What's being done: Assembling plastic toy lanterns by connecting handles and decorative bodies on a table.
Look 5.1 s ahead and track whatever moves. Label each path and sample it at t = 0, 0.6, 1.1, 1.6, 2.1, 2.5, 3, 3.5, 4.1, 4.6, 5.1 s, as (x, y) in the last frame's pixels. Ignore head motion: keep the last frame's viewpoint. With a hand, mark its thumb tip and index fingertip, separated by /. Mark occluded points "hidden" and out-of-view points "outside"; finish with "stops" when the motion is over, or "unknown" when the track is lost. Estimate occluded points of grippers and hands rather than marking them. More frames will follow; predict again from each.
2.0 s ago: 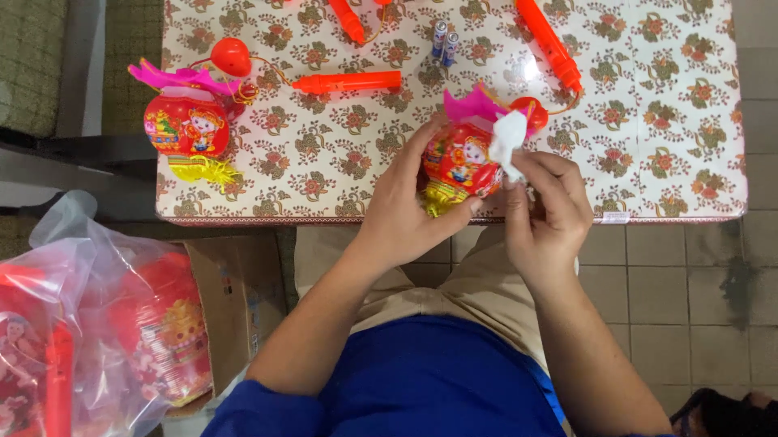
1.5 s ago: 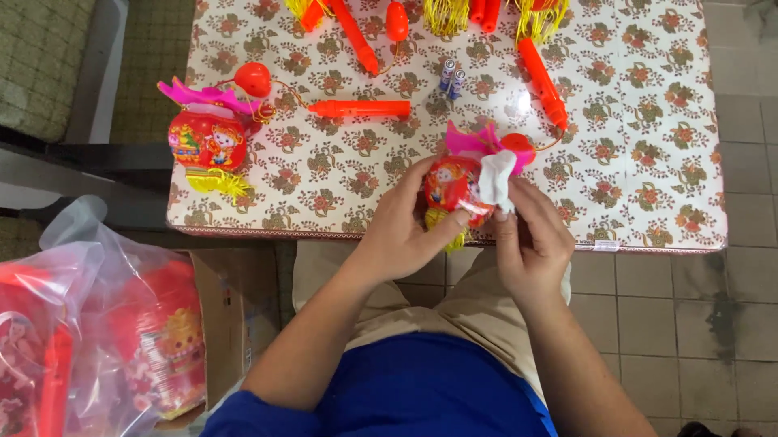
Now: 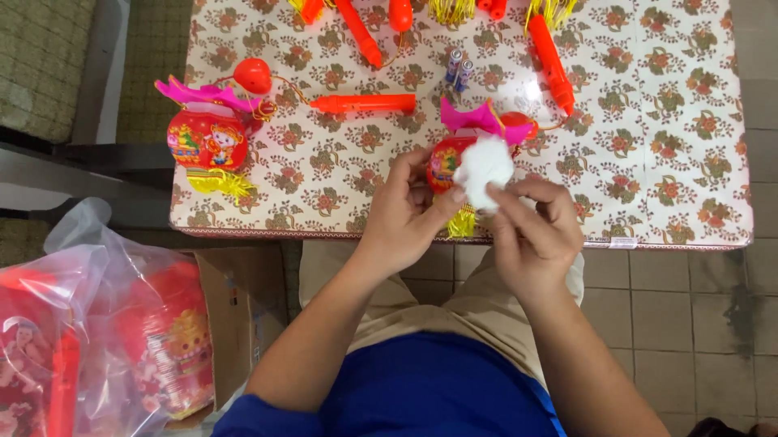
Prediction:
red toy lantern with pink top: (459, 158) (459, 154) (474, 181) (480, 170) (483, 184) (478, 180) (479, 185) (473, 181) (473, 181) (467, 181) (472, 190)
white tissue: (485, 170) (473, 190) (540, 165) (520, 182) (606, 137) (536, 131) (542, 139) (539, 135) (534, 159) (545, 171) (520, 141)
left hand: (461, 195)/(437, 150) (440, 183)/(437, 160) (470, 214)/(450, 157) (476, 213)/(445, 139) (465, 217)/(470, 169) (455, 211)/(458, 157) (465, 223)/(462, 152) (464, 221)/(451, 138) (452, 208)/(456, 160) (432, 206)/(451, 163) (418, 207)/(462, 181)
right hand: (496, 201)/(493, 189) (486, 206)/(475, 201) (534, 188)/(527, 172) (503, 210)/(496, 203) (604, 180)/(607, 158) (536, 176)/(519, 167) (538, 183)/(530, 183) (531, 185)/(529, 170) (524, 197)/(517, 199) (535, 200)/(532, 189) (533, 188)/(537, 205)

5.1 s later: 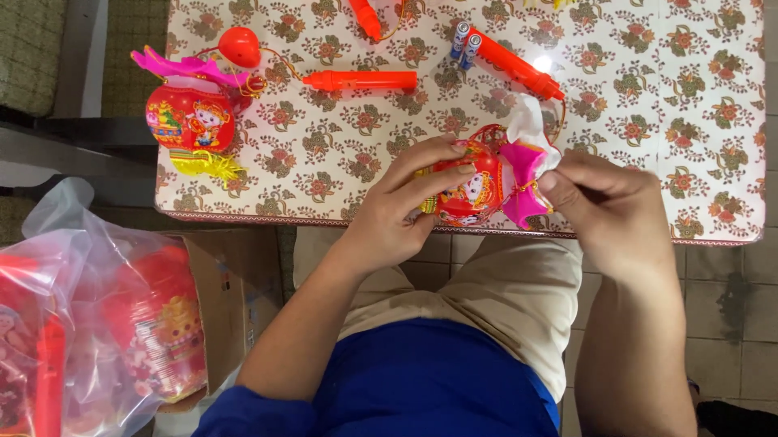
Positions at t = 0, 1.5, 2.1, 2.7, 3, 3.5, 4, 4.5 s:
red toy lantern with pink top: (477, 181) (476, 185) (481, 186) (485, 193) (485, 189) (476, 178) (472, 168) (455, 156)
white tissue: (530, 127) (534, 142) (532, 126) (528, 141) (537, 142) (554, 151) (547, 159) (560, 131)
left hand: (418, 197)/(467, 172) (421, 200)/(466, 181) (425, 196)/(470, 184) (448, 204)/(471, 200) (435, 193)/(471, 191) (436, 201)/(465, 158) (468, 214)/(447, 133) (454, 205)/(430, 120)
right hand: (542, 179)/(545, 198) (537, 173)/(540, 166) (536, 156)/(542, 129) (532, 152)/(530, 157) (543, 165)/(539, 161) (538, 197)/(540, 183) (536, 179)/(531, 176) (544, 167)/(539, 156)

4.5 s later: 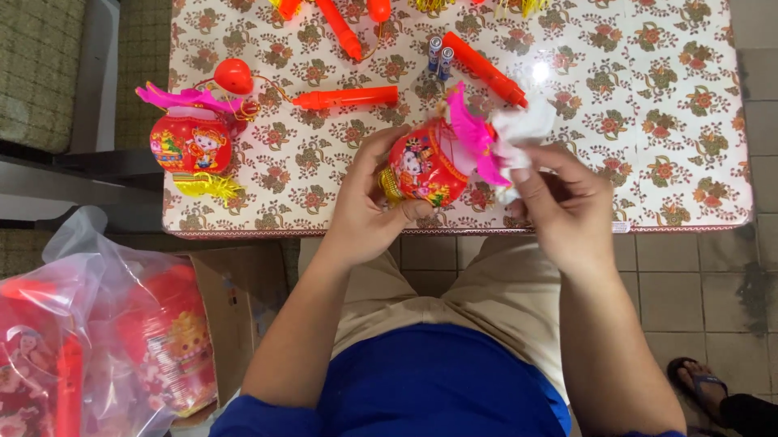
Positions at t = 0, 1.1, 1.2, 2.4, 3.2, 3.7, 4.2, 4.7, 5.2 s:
red toy lantern with pink top: (432, 161) (427, 156) (426, 159) (422, 162) (390, 138) (453, 131) outside outside outside
white tissue: (520, 131) (511, 137) (528, 139) (593, 86) (583, 90) stops
orange-red plastic lantern handle: (485, 69) (485, 69) (485, 69) (485, 69) (546, 137) (514, 107) outside outside outside
left hand: (434, 207)/(405, 130) (422, 195)/(406, 135) (422, 198)/(405, 135) (420, 206)/(390, 127) (371, 181)/(359, 124) (476, 176)/(417, 128) (469, 208)/(476, 160) (468, 190)/(478, 157) (671, 1)/outside
right hand: (518, 167)/(513, 156) (505, 166)/(508, 157) (520, 159)/(525, 150) (585, 131)/(602, 93) (495, 143)/(502, 117) (438, 159)/(527, 85) outside outside outside

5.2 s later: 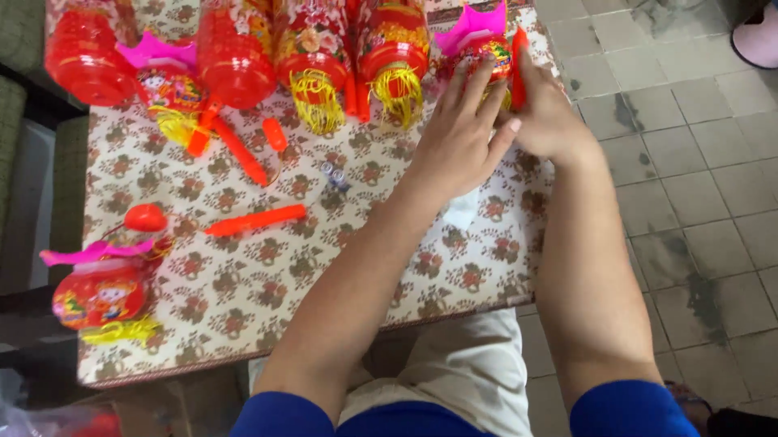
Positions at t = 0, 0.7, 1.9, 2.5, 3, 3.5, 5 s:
red toy lantern with pink top: (477, 55) (495, 27) (585, 110) (585, 110) hidden hidden hidden
red toy lantern with pink top: (100, 294) (100, 294) (100, 294) (195, 262) (75, 344) stops
white tissue: (462, 209) (462, 209) (462, 209) (462, 209) (462, 209) (462, 209) (365, 293)
orange-red plastic lantern handle: (519, 67) (540, 43) hidden hidden (295, 339) stops
orange-red plastic lantern handle: (258, 220) (258, 220) (258, 220) (350, 213) (344, 270) (350, 278) (333, 296)
left hand: (519, 122)/(502, 79) (495, 66)/(517, 29) (233, 257)/(175, 245) (210, 276)/(169, 241) (317, 308)/(303, 282) (316, 308)/(315, 288) (302, 320)/(306, 300)
right hand: (501, 112)/(518, 37) (532, 77)/(524, 46) (617, 183)/(631, 183) (381, 249)/(380, 215) (365, 272)/(361, 260) (441, 226)/(457, 206) (365, 288)/(358, 279)

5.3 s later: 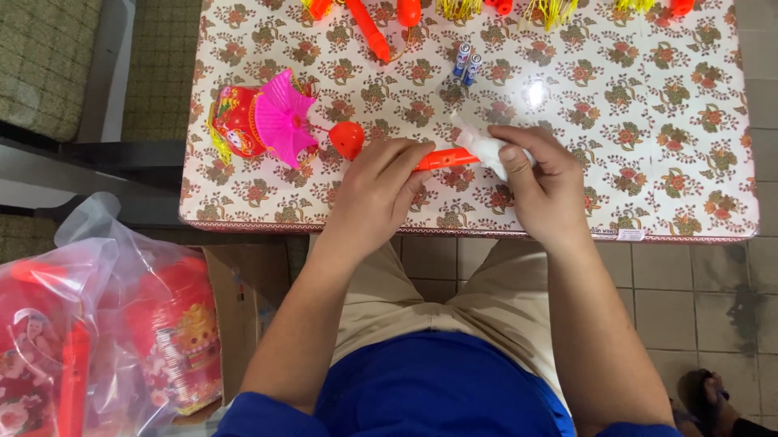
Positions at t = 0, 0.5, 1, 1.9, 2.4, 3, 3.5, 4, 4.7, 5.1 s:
white tissue: (486, 149) (432, 165) (434, 163) (444, 176) (489, 171) (463, 174) (535, 130) (501, 165) (514, 155) (545, 132)
orange-red plastic lantern handle: (445, 159) (414, 175) (418, 176) (425, 180) (438, 167) (429, 168) (468, 151) (470, 158) (466, 148) (480, 138)
left hand: (426, 170)/(435, 146) (431, 185)/(429, 160) (431, 179)/(430, 167) (424, 175)/(428, 179) (415, 168)/(419, 173) (418, 168)/(417, 174) (416, 169)/(415, 157) (440, 168)/(443, 147) (440, 156)/(433, 143) (436, 151)/(426, 140)
right hand: (510, 145)/(493, 131) (441, 180)/(441, 162) (438, 181)/(440, 161) (448, 176)/(447, 164) (492, 163)/(484, 156) (464, 166)/(461, 163) (547, 135)/(534, 119) (515, 145)/(502, 140) (519, 148)/(504, 140) (564, 119)/(555, 114)

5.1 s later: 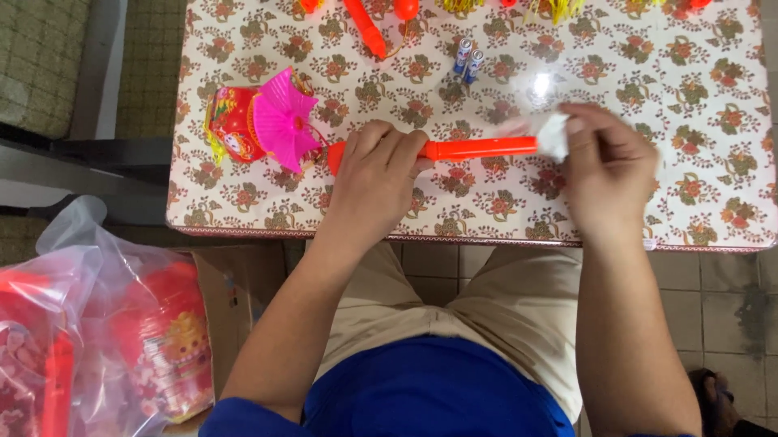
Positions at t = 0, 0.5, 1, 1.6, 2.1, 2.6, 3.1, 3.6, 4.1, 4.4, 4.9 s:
white tissue: (551, 136) (579, 95) stops
orange-red plastic lantern handle: (478, 148) (478, 150) (481, 159) (486, 160) (483, 156) (506, 148) (542, 120) (535, 126) (517, 137) (510, 145) (536, 131)
blue and white battery: (473, 67) (473, 67) (473, 67) (473, 67) (473, 67) (473, 67) (473, 67) (474, 83) (453, 132) (469, 134) hidden
left hand: (433, 156)/(422, 143) (435, 158)/(430, 143) (436, 165)/(431, 146) (439, 166)/(433, 149) (440, 165)/(429, 149) (432, 151)/(422, 133) (439, 82)/(494, 28) (468, 89)/(464, 73) (440, 135)/(443, 119) (463, 141)/(468, 116) (443, 77)/(480, 40)
right hand: (572, 122)/(562, 116) (543, 137)/(521, 135) (513, 161)/(509, 149) (499, 171)/(500, 149) (499, 165)/(497, 145) (512, 152)/(517, 138) (549, 133)/(554, 117) (545, 139)/(542, 112) (530, 143)/(520, 125) (523, 158)/(516, 140) (540, 152)/(531, 129)

